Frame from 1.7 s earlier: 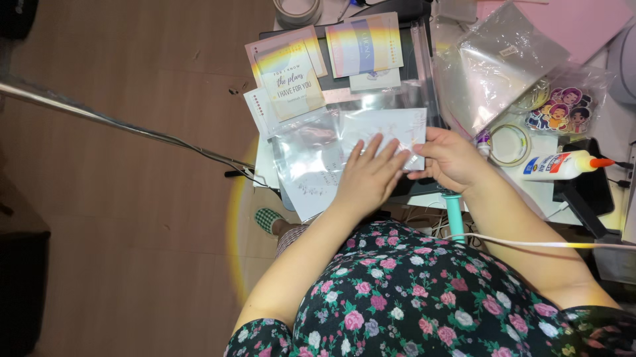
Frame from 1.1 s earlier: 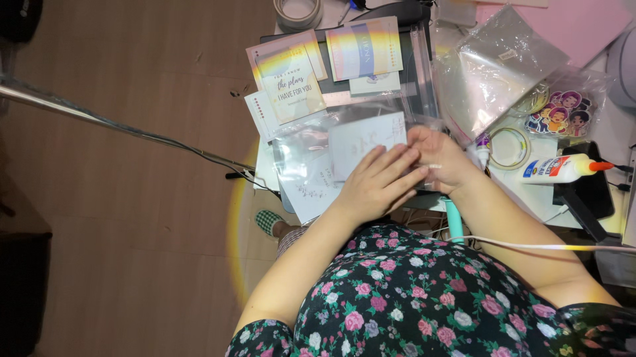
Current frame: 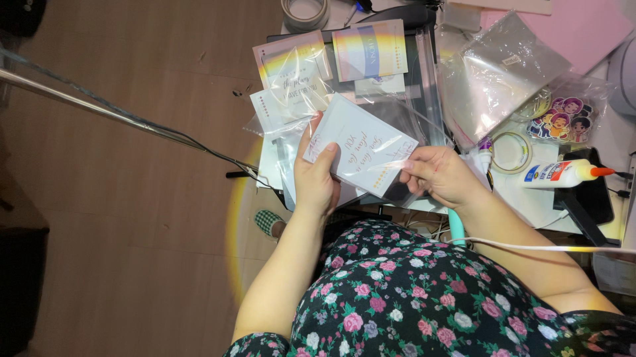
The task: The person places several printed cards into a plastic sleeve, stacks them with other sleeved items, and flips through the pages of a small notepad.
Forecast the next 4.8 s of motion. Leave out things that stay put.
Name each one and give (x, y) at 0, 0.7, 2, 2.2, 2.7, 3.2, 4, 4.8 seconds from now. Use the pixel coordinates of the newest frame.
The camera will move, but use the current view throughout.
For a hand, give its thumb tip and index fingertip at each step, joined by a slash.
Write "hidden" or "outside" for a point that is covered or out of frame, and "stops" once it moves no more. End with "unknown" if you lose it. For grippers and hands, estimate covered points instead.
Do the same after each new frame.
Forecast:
white notepad with pink script: (361, 145) (362, 136) (333, 131) (310, 136) (322, 172) (329, 174) (327, 163) (328, 160)
clear plastic sleeve: (338, 131) (357, 124) (353, 131) (342, 136) (349, 154) (351, 155) (352, 149) (349, 148)
left hand: (332, 144)/(313, 117) (374, 164)/(368, 145) (344, 143)/(334, 129) (323, 145)/(313, 131) (313, 194)/(303, 186) (298, 207)/(291, 205) (322, 195)/(306, 175) (355, 201)/(356, 167)
right hand: (403, 164)/(407, 168) (410, 151)/(408, 138) (408, 145)/(405, 139) (488, 110)/(445, 105) (416, 134)/(417, 102) (386, 132)/(393, 100) (345, 201)/(336, 175) (345, 132)/(336, 111)

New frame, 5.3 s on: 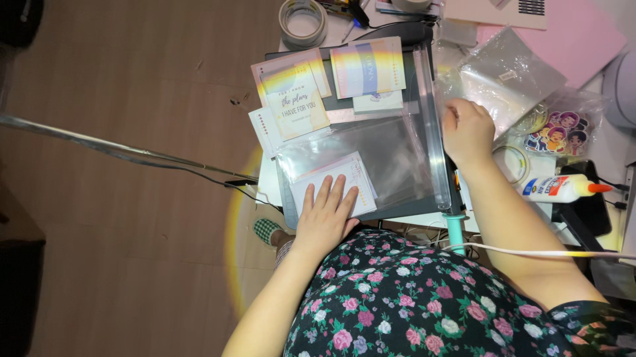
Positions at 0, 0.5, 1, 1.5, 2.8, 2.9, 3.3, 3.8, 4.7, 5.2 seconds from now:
pastel striped Chosen notepad: (367, 67) (367, 67) (367, 67) (367, 67) (395, 69) (412, 72) (444, 176) (432, 187) (384, 165) (374, 158)
clear plastic sleeve: hidden hidden (466, 129) (346, 172) (348, 172) (349, 170) (338, 163) (333, 162) (348, 150) (359, 148)
left hand: (357, 221)/(355, 188) (358, 220)/(356, 188) (363, 211)/(358, 182) (351, 195)/(345, 169) (318, 168)/(311, 171) (318, 167)/(312, 171) (316, 160)/(310, 162) (319, 162)/(308, 164) (340, 172)/(325, 163) (393, 189)/(371, 167)
right hand: (447, 110)/(447, 105) (447, 118)/(448, 117) (429, 129)/(439, 130) (368, 250)/(369, 249) (415, 69)/(422, 57) (433, 76)/(443, 58) (474, 167)/(469, 147) (464, 176)/(456, 157) (427, 165)/(418, 165) (406, 188)/(400, 176)

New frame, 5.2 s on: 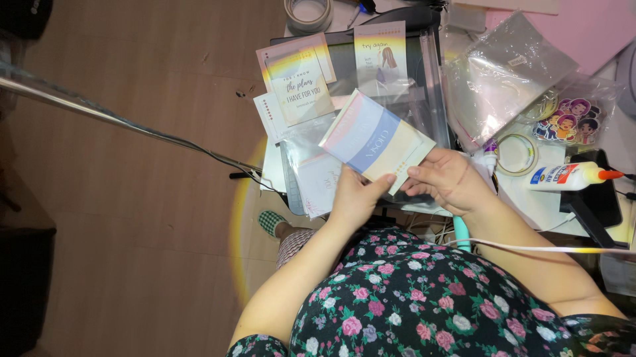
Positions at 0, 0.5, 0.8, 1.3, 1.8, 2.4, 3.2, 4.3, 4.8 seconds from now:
white notepad with pink script: (323, 181) hidden hidden hidden hidden hidden hidden hidden (339, 212)
pastel striped Chosen notepad: (378, 142) (381, 140) (374, 129) (370, 127) (356, 128) (340, 124) (361, 121) (326, 176) (330, 169)
clear plastic sleeve: (363, 132) (368, 129) (368, 119) (370, 118) (370, 125) (364, 124) (372, 117) (355, 156) (356, 151)
left hand: (397, 172)/(375, 151) (355, 146)/(333, 128) (349, 140)/(324, 121) (364, 146)/(346, 137) (346, 149)/(343, 140) (333, 144)/(309, 122) (350, 141)/(337, 128) (326, 190)/(332, 184) (313, 215)/(318, 218)
right hand: (410, 172)/(404, 160) (413, 170)/(408, 158) (417, 155)/(420, 145) (411, 154)/(414, 147) (421, 165)/(415, 140) (488, 163)/(437, 129) (418, 155)/(415, 136) (417, 141)/(418, 134) (413, 145)/(435, 107)

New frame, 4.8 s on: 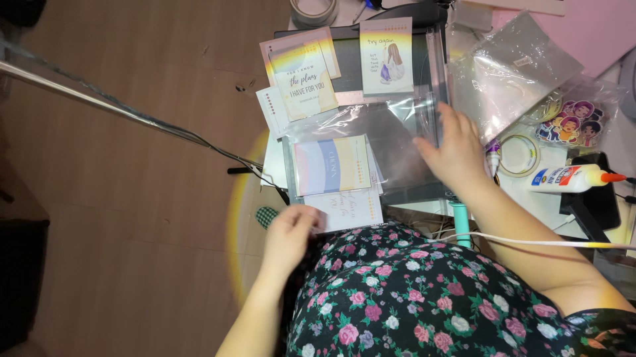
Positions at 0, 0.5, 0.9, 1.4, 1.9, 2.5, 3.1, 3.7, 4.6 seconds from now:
pastel striped Chosen notepad: (332, 165) (334, 160) (334, 171) (336, 174) stops
Try Again notepad with girl illustration: (387, 56) (387, 56) (387, 56) (387, 56) (387, 56) (387, 56) (387, 56) (384, 60) (461, 56)
clear plastic sleeve: hidden hidden hidden hidden hidden (430, 158) (383, 136) (349, 158) (355, 150)
left hand: (314, 211)/(319, 214) (313, 203)/(294, 187) (350, 210)/(350, 172) (354, 208)/(351, 178) (356, 204)/(354, 182) (398, 177)/(392, 110) (352, 151)/(330, 95) (364, 207)/(360, 171) (378, 176)/(378, 165)
right hand: (416, 142)/(439, 104) (358, 208)/(347, 175) (356, 200)/(352, 184) (453, 107)/(452, 104) (454, 104)/(458, 100) (441, 143)/(446, 140) (406, 79)/(405, 78) (379, 73)/(386, 24) (500, 66)/(495, 35)

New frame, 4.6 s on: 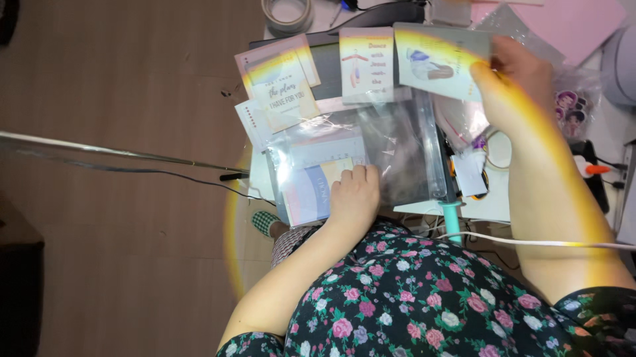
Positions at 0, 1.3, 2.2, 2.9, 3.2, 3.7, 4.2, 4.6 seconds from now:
Try Again notepad with girl illustration: (441, 61) (433, 158) (396, 140) (406, 128) (377, 135) (378, 128) (369, 135) (307, 168)
clear plastic sleeve: (343, 159) (340, 148) (367, 129) (385, 106) (367, 121) (380, 120) (379, 137) (338, 154)
left hand: (368, 184)/(366, 173) (381, 167)/(381, 148) (419, 178)/(428, 154) (366, 163)/(295, 143) (336, 143)/(307, 126) (347, 148)/(343, 133) (371, 162)/(367, 157) (325, 182)/(322, 179)
right hand: (481, 70)/(474, 38) (469, 178)/(473, 146) (425, 161)/(419, 150) (446, 148)/(444, 142) (424, 164)/(433, 139) (415, 167)/(414, 158) (409, 172)/(406, 167) (447, 142)/(422, 143)

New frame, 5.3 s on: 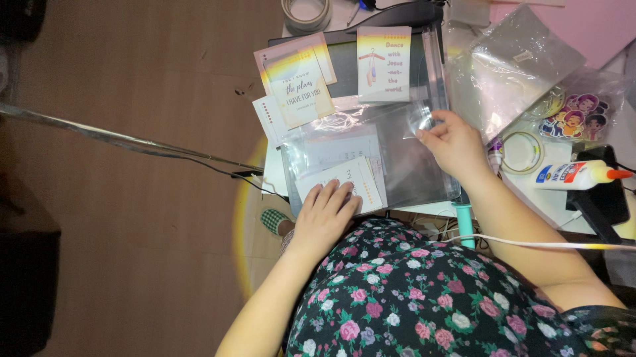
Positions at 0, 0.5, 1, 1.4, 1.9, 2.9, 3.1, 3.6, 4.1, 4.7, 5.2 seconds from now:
Try Again notepad with girl illustration: (339, 188) (336, 171) stops
Dance with Jesus notepad: (384, 64) (384, 64) (384, 64) (384, 64) (384, 64) (384, 64) (384, 64) (384, 64) (384, 64) (377, 68) (408, 48)
clear plastic sleeve: hidden hidden hidden (485, 105) (396, 154) (365, 99) (368, 137) (362, 148) (358, 149) (320, 147) (317, 150)
left hand: (352, 216)/(357, 197) (349, 194)/(351, 188) (354, 200)/(355, 190) (358, 198)/(360, 186) (367, 166)/(369, 153) (340, 164)/(328, 137) (345, 171)/(334, 149) (330, 157)/(319, 150) (317, 165)/(307, 149) (319, 199)/(310, 193) (317, 179)/(309, 174)
right hand: (421, 133)/(433, 116) (451, 102)/(451, 97) (450, 99)/(450, 95) (451, 97)/(461, 96) (376, 235)/(388, 232) (398, 126)/(397, 97) (408, 122)/(403, 89) (405, 165)/(409, 97) (401, 113)/(387, 86) (380, 71)/(382, 40) (435, 42)/(435, 27)

